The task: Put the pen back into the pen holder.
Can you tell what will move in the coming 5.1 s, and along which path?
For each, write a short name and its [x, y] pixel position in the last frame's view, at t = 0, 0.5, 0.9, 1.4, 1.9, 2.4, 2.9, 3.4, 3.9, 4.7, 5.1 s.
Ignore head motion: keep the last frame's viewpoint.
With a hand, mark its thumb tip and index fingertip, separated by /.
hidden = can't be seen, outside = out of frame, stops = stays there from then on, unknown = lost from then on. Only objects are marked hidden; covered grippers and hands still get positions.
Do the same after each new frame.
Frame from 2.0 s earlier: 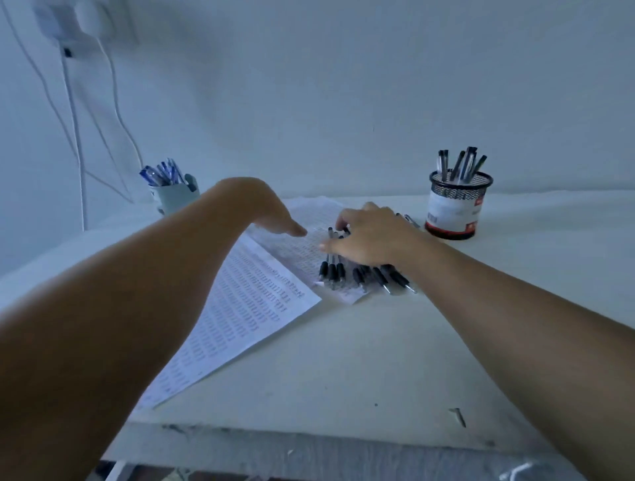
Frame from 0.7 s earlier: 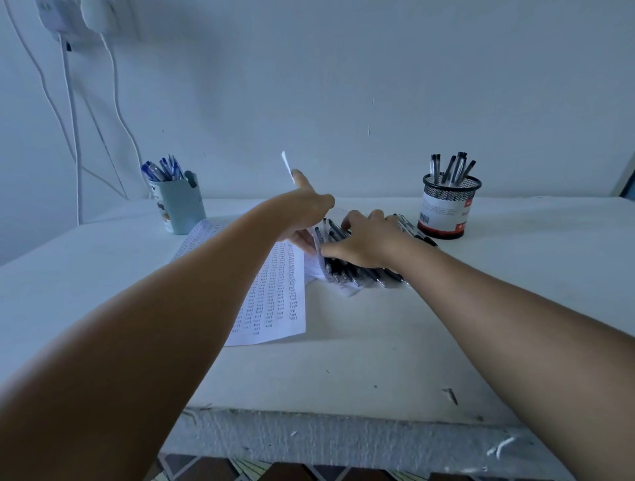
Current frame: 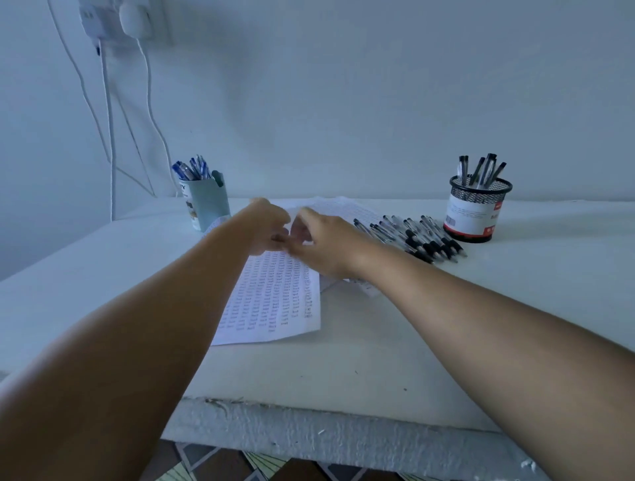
light blue pen cup with blue pens: [205, 200] [201, 193] [191, 175] [240, 211] stops
printed paper sheet: [268, 283] [215, 257] stops
bunch of black pens: hidden hidden hidden hidden hidden [338, 257] [345, 254] [335, 221] [445, 116] [471, 173] hidden
bunch of black pens: hidden hidden hidden hidden hidden [379, 246] [395, 248] [399, 224] [530, 108] [498, 180] hidden
left hand: [292, 209]/[286, 219] [233, 203]/[182, 194] [215, 179]/[174, 174] [262, 217]/[223, 203] [307, 197]/[275, 170] [353, 235]/[337, 248] [350, 243]/[349, 251] [363, 210]/[350, 218] [442, 110]/[447, 105] [491, 148]/[466, 156] [403, 189]/[387, 192]
right hand: [285, 245]/[293, 237] [240, 271]/[266, 254] [239, 269]/[248, 247] [248, 258]/[263, 244] [345, 236]/[357, 235] [360, 243]/[383, 234] [388, 244]/[393, 245] [391, 217]/[395, 227] [531, 107]/[535, 113] [494, 163]/[501, 163] [445, 180]/[449, 180]

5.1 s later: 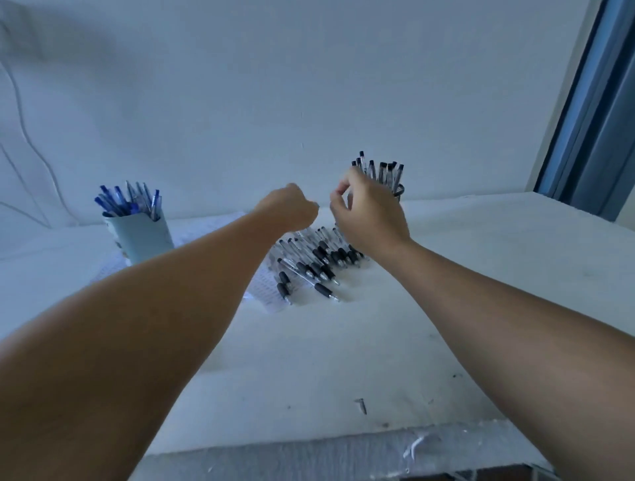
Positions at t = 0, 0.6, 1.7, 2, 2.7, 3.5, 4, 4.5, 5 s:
bunch of black pens: hidden [301, 258] [341, 122] [369, 154] [374, 177] hidden hidden hidden hidden
black pen: hidden [337, 248] [411, 138] [403, 164] [393, 181] hidden hidden hidden hidden
bunch of black pens: hidden hidden hidden hidden hidden [278, 272] [279, 273] [289, 219] [359, 103]
black pen: hidden hidden hidden hidden hidden [308, 251] [312, 254] [313, 208] [421, 142]
left hand: [306, 201]/[293, 206] [317, 245]/[300, 256] [346, 117]/[336, 120] [375, 146]/[364, 144] [376, 150]/[369, 160] [288, 251]/[273, 257] [279, 262]/[287, 258] [292, 213]/[289, 209] [359, 104]/[357, 99]
right hand: [337, 191]/[342, 191] [339, 239]/[347, 248] [388, 156]/[395, 159] [389, 172]/[398, 184] [387, 171]/[382, 185] [296, 250]/[306, 244] [308, 261]/[317, 260] [316, 218]/[327, 231] [409, 159]/[412, 163]

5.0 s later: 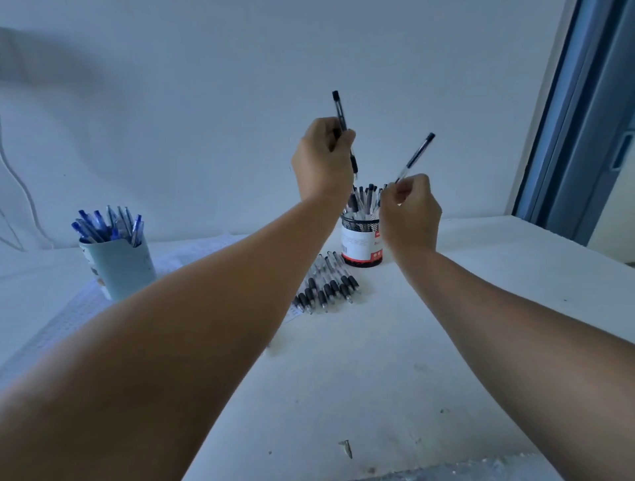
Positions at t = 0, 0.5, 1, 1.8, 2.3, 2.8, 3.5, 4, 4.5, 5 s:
bunch of black pens: [345, 134] [370, 167] [369, 193] hidden hidden hidden hidden hidden hidden hidden
black pen: [405, 171] [385, 198] [386, 201] hidden hidden hidden hidden hidden hidden hidden
bunch of black pens: hidden hidden hidden hidden [298, 282] [287, 273] [284, 237] [320, 162] [365, 175] [372, 190]
bunch of black pens: hidden hidden hidden hidden [326, 281] [320, 282] [322, 263] [394, 173] [392, 189] [385, 201]
left hand: [346, 134]/[344, 130] [376, 160]/[369, 159] [383, 181]/[362, 198] [302, 188]/[297, 192] [294, 268]/[291, 270] [298, 257]/[287, 257] [282, 222]/[285, 225] [304, 152]/[307, 150] [367, 160]/[361, 161] [380, 165]/[371, 176]
right hand: [394, 186]/[397, 190] [385, 204]/[388, 202] [380, 200]/[385, 183] [348, 227]/[356, 230] [327, 269]/[332, 267] [305, 270]/[328, 281] [305, 254]/[317, 265] [383, 160]/[388, 171] [380, 185]/[387, 197] [377, 196]/[383, 206]

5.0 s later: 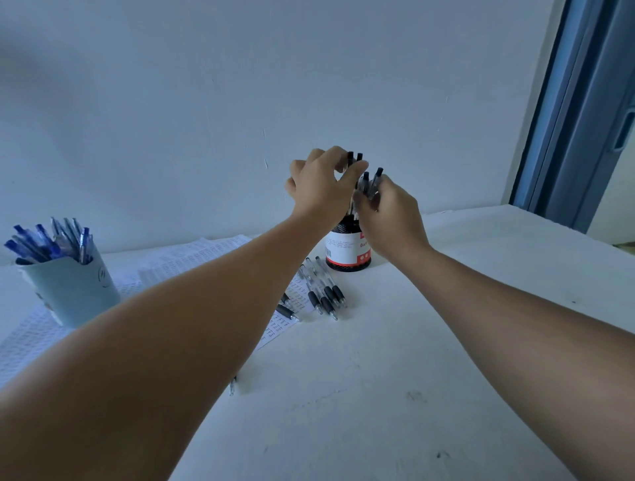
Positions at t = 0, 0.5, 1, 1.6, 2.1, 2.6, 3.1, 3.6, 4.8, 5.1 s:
black pen: [223, 364] [223, 364] [223, 364] [236, 278] [296, 183] [328, 180] [315, 202] [315, 202] hidden hidden
bunch of black pens: hidden hidden [266, 288] [270, 289] [361, 156] [357, 199] [357, 196] hidden hidden hidden
bunch of black pens: hidden hidden hidden hidden [309, 291] [309, 291] [309, 291] [300, 294] [304, 191] [317, 156]
bunch of black pens: hidden hidden hidden hidden [328, 283] [328, 283] [328, 283] [326, 283] [371, 166] [367, 167]
left hand: [361, 158]/[351, 170] [327, 166]/[310, 172] [223, 291]/[215, 303] [229, 222]/[230, 234] [265, 136]/[269, 147] [308, 165]/[310, 172] [287, 199]/[282, 214] [300, 284]/[296, 286] [300, 172]/[300, 174] [311, 140]/[311, 143]
right hand: [360, 193]/[368, 204] [343, 202]/[371, 179] [260, 294]/[275, 280] [286, 289]/[283, 290] [357, 177]/[355, 180] [344, 201]/[346, 202] [333, 210]/[356, 195] [327, 270]/[333, 286] [371, 165]/[370, 166] [369, 168]/[369, 170]

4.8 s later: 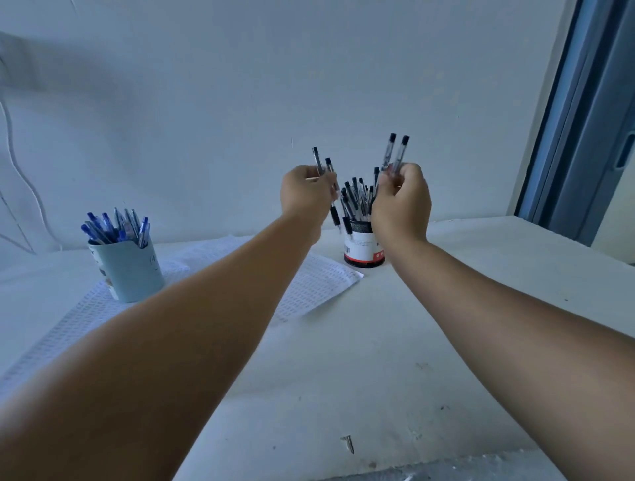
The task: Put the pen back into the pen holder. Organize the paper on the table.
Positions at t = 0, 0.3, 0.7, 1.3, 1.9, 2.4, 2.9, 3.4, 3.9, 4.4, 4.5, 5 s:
light blue pen cup with blue pens: [128, 269] [128, 269] [128, 269] [128, 269] [128, 269] [128, 269] [128, 269] [115, 268] [25, 283] outside stops
printed paper sheet: [69, 332] [69, 332] [69, 332] [69, 332] [69, 332] [69, 332] [69, 332] [69, 332] [69, 332] [69, 332] [24, 373] [60, 360]
printed paper sheet: [298, 280] [298, 280] [298, 280] [298, 280] [298, 280] [298, 280] [298, 280] [298, 280] [298, 280] [263, 283] [261, 283] [239, 294]
bunch of black pens: [330, 193] [344, 164] [365, 185] [361, 192] [356, 193] [350, 191] hidden hidden hidden hidden hidden hidden
bunch of black pens: [390, 174] [386, 175] [384, 189] [382, 190] [379, 196] [375, 201] hidden hidden hidden hidden hidden hidden
left hand: [328, 177]/[328, 178] [339, 150]/[339, 153] [365, 178]/[361, 178] [353, 198]/[351, 208] [357, 203]/[345, 198] [348, 203]/[334, 194] [236, 219]/[225, 215] [146, 255]/[93, 252] [65, 270]/[8, 268] [155, 283]/[129, 272] [169, 299]/[145, 297] [170, 296]/[138, 289]
right hand: [390, 173]/[389, 174] [387, 176]/[387, 178] [379, 191]/[380, 202] [376, 204]/[378, 204] [375, 185]/[380, 198] [359, 213]/[378, 198] [251, 254]/[253, 253] [156, 314]/[194, 280] [144, 314]/[184, 293] [239, 275]/[272, 257] [231, 276]/[266, 267] [230, 279]/[273, 266]

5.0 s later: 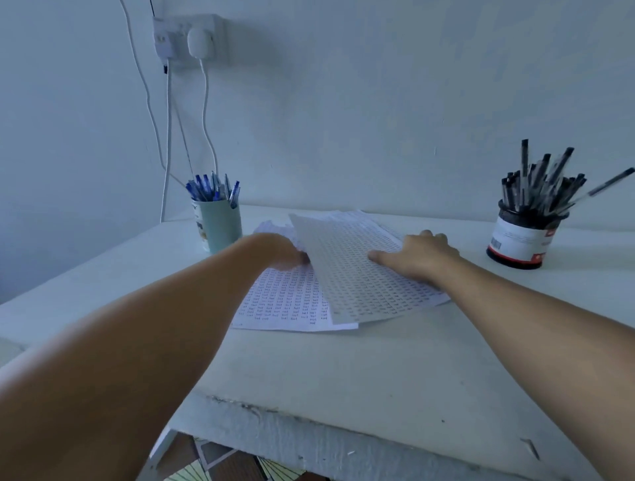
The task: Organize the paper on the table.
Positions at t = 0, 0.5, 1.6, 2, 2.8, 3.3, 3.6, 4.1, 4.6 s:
printed paper sheet: [288, 288] [299, 290] [334, 283] [328, 268] [348, 161] [342, 235] [341, 283] [343, 260] [354, 158]
printed paper sheet: [362, 268] [361, 270] [342, 263] [338, 246] [360, 174] [342, 224] [341, 268] [342, 248] [360, 151]
white paper sheet: [342, 218] [342, 218] [342, 218] [342, 218] [342, 218] [342, 218] [342, 218] [347, 258] [361, 172]
left hand: [314, 256]/[284, 245] [318, 224]/[300, 242] [331, 242]/[311, 239] [326, 224]/[321, 219] [327, 156]/[322, 153] [300, 197]/[293, 201] [329, 247]/[301, 237] [339, 234]/[289, 230] [308, 138]/[301, 138]
right hand: [368, 252]/[405, 248] [357, 255]/[394, 233] [356, 262]/[375, 251] [357, 250]/[402, 228] [388, 170]/[390, 166] [374, 204]/[387, 207] [359, 259]/[400, 229] [360, 232]/[368, 222] [387, 179]/[398, 165]

